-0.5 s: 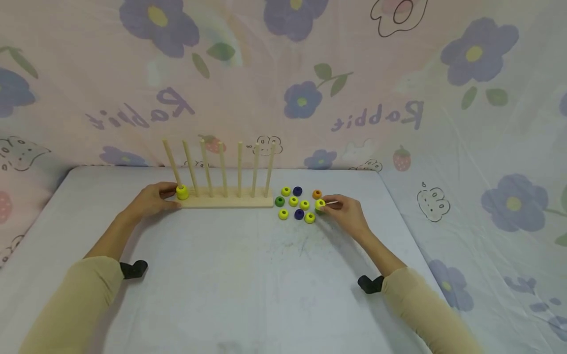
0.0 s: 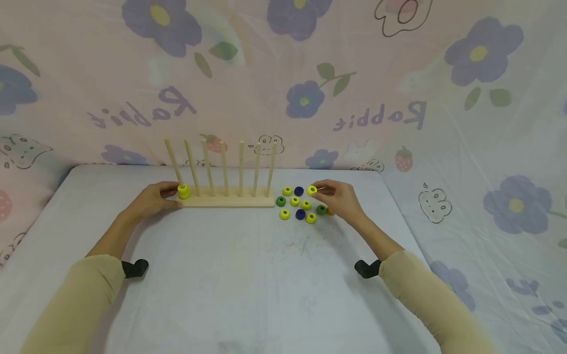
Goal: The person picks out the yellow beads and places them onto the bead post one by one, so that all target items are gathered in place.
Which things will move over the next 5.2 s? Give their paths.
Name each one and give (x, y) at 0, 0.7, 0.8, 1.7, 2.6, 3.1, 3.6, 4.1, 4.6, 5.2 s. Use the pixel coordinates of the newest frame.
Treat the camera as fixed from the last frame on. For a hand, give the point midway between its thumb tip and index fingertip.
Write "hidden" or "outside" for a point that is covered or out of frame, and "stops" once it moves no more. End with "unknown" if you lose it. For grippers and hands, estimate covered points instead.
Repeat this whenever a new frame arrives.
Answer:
yellow bead: (312, 191) (293, 166) (293, 163) (276, 140) (242, 130) (225, 127) (210, 126) (195, 125) (177, 126) (166, 133)
right hand: (314, 191) (297, 167) (296, 165) (279, 140) (243, 130) (225, 126) (209, 124) (193, 122) (175, 123) (165, 130)

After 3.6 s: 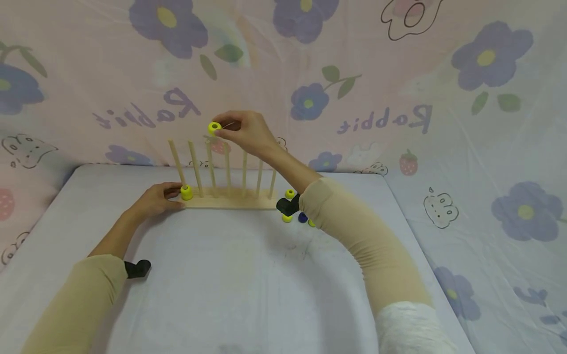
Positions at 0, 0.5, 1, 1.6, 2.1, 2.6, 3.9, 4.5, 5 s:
yellow bead: (214, 128) (199, 127) (181, 127) (170, 134) (171, 137) (171, 141) (185, 186) stops
right hand: (214, 126) (197, 124) (180, 125) (170, 132) (169, 135) (170, 139) (211, 124) (237, 137) (264, 146)

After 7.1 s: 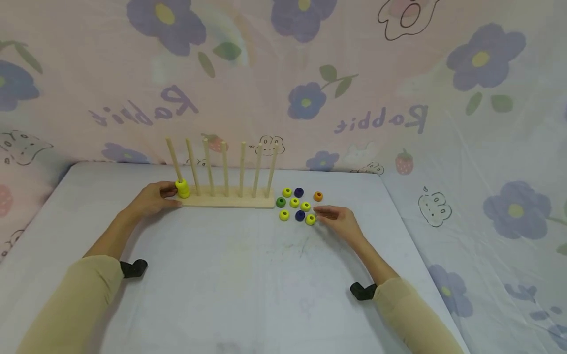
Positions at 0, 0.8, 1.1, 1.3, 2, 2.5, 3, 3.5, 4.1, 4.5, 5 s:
yellow bead: (311, 220) (309, 220) (309, 221) (309, 222) (313, 212) (311, 199) (307, 190) (303, 176) (295, 158) (294, 143) (279, 137)
right hand: (318, 214) (312, 220) (311, 220) (311, 221) (315, 211) (313, 199) (310, 188) (306, 175) (298, 157) (297, 141) (280, 136)

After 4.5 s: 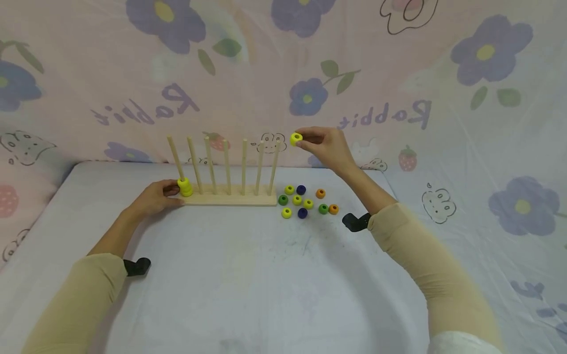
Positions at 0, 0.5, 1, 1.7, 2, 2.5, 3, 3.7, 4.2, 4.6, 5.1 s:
yellow bead: (296, 139) (280, 133) (257, 128) (228, 125) (217, 125) (196, 125) (180, 126) (168, 130) (168, 136) (167, 139) (182, 178)
right hand: (298, 138) (282, 133) (258, 128) (227, 124) (216, 124) (195, 124) (179, 125) (168, 128) (167, 134) (169, 136) (173, 125)

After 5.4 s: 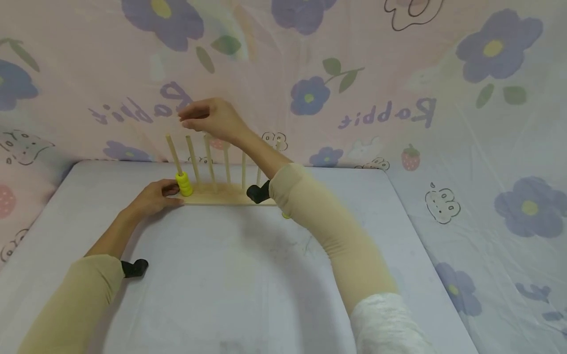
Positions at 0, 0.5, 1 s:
right hand: (180, 119) (212, 119) (243, 121)

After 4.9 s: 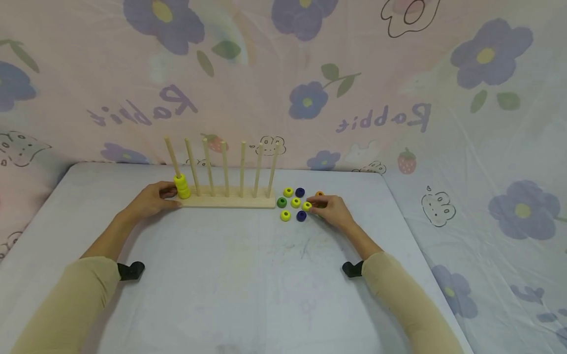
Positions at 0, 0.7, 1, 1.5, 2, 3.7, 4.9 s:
yellow bead: (307, 206) (309, 205) (311, 201) (311, 193) (309, 183) (292, 137) (257, 127)
right hand: (310, 206) (311, 205) (314, 201) (313, 194) (311, 183) (293, 137) (258, 126)

